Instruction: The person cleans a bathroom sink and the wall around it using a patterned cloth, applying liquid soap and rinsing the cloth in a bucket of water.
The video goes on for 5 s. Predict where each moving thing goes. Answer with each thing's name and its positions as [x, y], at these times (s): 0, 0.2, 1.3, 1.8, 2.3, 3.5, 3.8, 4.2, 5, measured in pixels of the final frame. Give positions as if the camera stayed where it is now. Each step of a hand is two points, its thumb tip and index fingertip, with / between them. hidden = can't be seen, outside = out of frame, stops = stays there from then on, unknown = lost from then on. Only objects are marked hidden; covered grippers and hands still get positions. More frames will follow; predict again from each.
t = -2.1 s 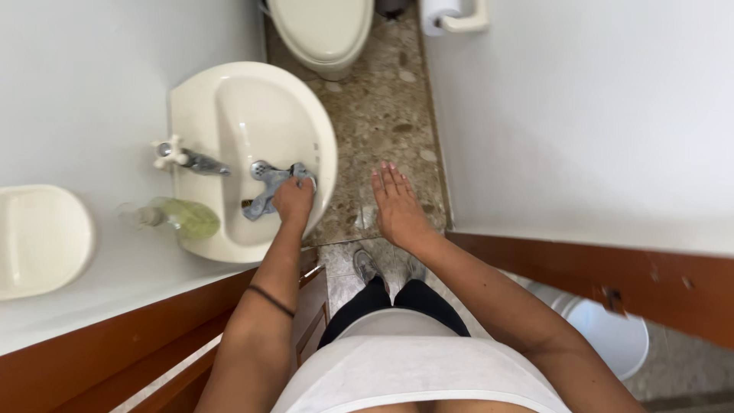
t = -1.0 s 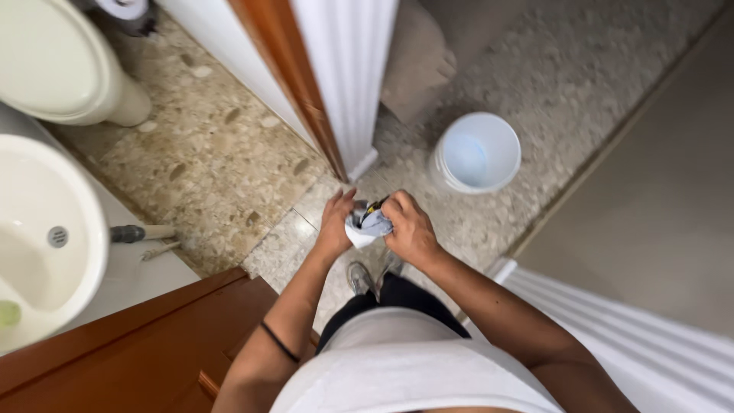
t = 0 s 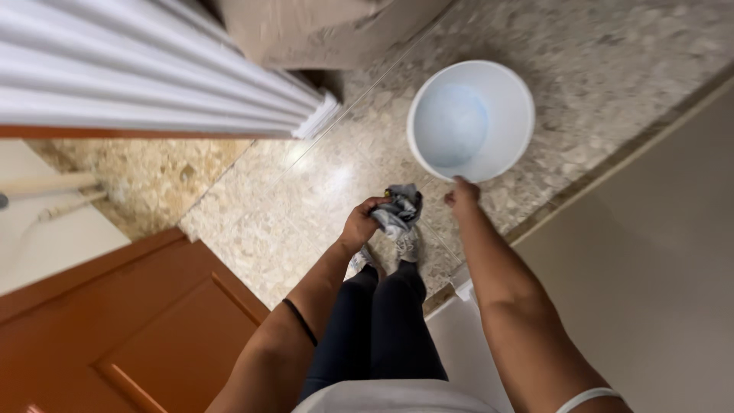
gray patterned cloth: [398, 210] [387, 206] [234, 324] [85, 332] outside outside outside [110, 31] [98, 41]
white plastic bucket: [470, 122] [474, 121] [288, 257] [152, 187] [42, 86] outside stops
left hand: [381, 222]/[391, 201] [371, 218]/[380, 199] [236, 352]/[220, 329] [89, 353]/[71, 332] outside outside outside outside outside
right hand: [452, 166]/[453, 174] [456, 164]/[451, 163] [307, 279]/[315, 268] [166, 212]/[188, 203] [55, 102]/[75, 102] outside outside/[28, 3] [98, 30]/[115, 10] [89, 26]/[97, 33]

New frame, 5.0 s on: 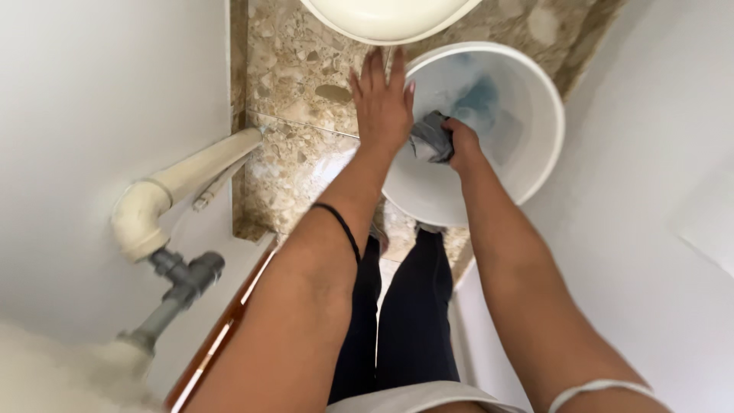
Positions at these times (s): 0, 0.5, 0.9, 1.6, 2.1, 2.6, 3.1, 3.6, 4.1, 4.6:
gray patterned cloth: [431, 135] [484, 169] [484, 230] outside outside outside outside outside outside outside
left hand: [413, 82]/[404, 45] [495, 166]/[474, 167] [474, 237]/[431, 186] outside outside outside outside outside outside outside
right hand: [445, 121]/[439, 120] [503, 162]/[479, 163] [524, 233]/[477, 208] outside outside outside outside outside outside outside

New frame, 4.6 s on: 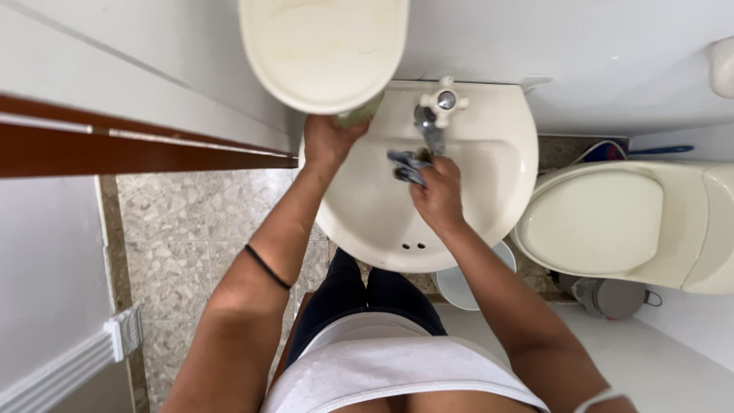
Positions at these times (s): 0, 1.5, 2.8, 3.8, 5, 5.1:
gray patterned cloth: [411, 165] [464, 117] [446, 136] [481, 128] [426, 142] [425, 141]
white cross-shaped faucet handle: [446, 100] hidden [445, 108] [445, 101] [461, 105] [458, 102]
left hand: [371, 118]/[347, 91] [447, 100]/[452, 65] [435, 78]/[427, 88] [428, 72]/[422, 83] [456, 122]/[425, 83] [441, 127]/[432, 82]
right hand: [418, 182]/[420, 171] [460, 118]/[470, 102] [435, 149]/[448, 125] [468, 137]/[481, 122] [400, 141]/[416, 144] [404, 148]/[421, 146]

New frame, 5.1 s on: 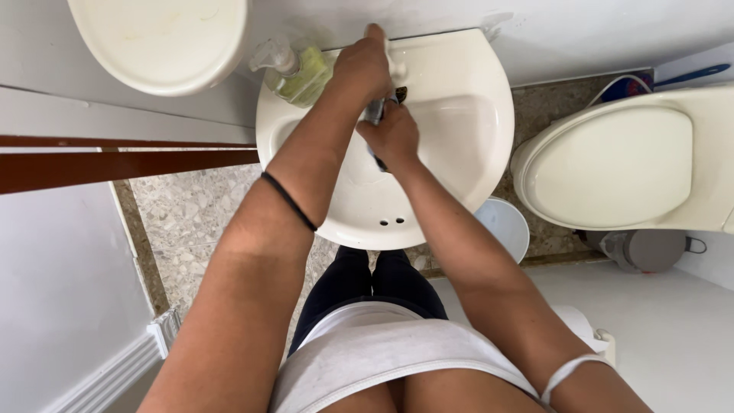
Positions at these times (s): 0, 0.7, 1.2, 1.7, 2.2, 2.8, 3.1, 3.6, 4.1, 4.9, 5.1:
gray patterned cloth: [381, 111] [389, 42] [400, 78] [392, 67] [401, 65] [429, 86] [375, 41] [384, 32] [392, 24] [378, 25] [379, 46]
white cross-shaped faucet handle: [390, 62] [371, 67] stops
left hand: [391, 93]/[373, 45] [392, 91]/[384, 57] [387, 75]/[388, 56] [380, 67]/[388, 54] [393, 74]/[393, 55] [391, 78]/[390, 60] [398, 73]/[387, 53] [400, 87]/[385, 62] [403, 85]/[390, 64] [397, 82]/[385, 62] [390, 85]/[387, 60]
right hand: [358, 123]/[378, 118] [399, 85]/[389, 53] [399, 65]/[402, 55] [396, 67]/[401, 50] [404, 81]/[402, 46] [457, 40]/[431, 51] [365, 71]/[367, 48] [362, 74]/[370, 51] [363, 76]/[373, 53] [358, 69]/[358, 49] [373, 48]/[372, 36]

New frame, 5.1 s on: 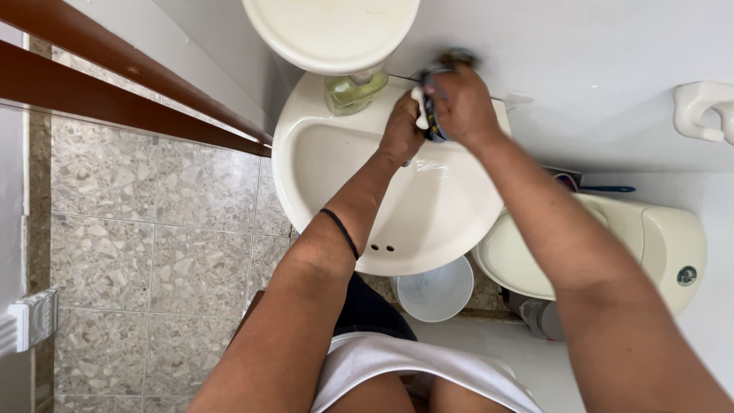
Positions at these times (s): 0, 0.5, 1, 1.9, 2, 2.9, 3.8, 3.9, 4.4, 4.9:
gray patterned cloth: [437, 92] [435, 142] [432, 133] [442, 140] [442, 138] [442, 146] stops
left hand: [419, 126]/[426, 104] [426, 110]/[431, 100] [428, 123]/[432, 101] stops
right hand: [431, 91]/[433, 81] [456, 85]/[443, 102] [450, 98]/[444, 108] [445, 124]/[456, 111] [443, 115]/[453, 102] [449, 126]/[455, 112] stops

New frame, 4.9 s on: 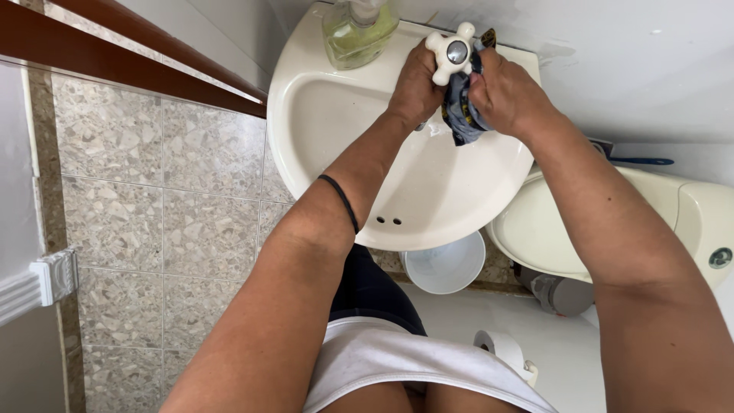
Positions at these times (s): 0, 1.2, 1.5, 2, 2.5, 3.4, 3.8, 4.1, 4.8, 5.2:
gray patterned cloth: [462, 106] [463, 106] [479, 102] [458, 89] [452, 92] [458, 88] [460, 91] [457, 88] [463, 100] [462, 100]
right hand: [474, 79]/[483, 61] [464, 80]/[483, 59] [493, 87]/[506, 70] [457, 79]/[452, 37] [457, 72]/[460, 33] [463, 68]/[475, 40] [464, 68]/[474, 46] [486, 34]/[467, 41] [457, 78]/[473, 51] [458, 77]/[474, 53]

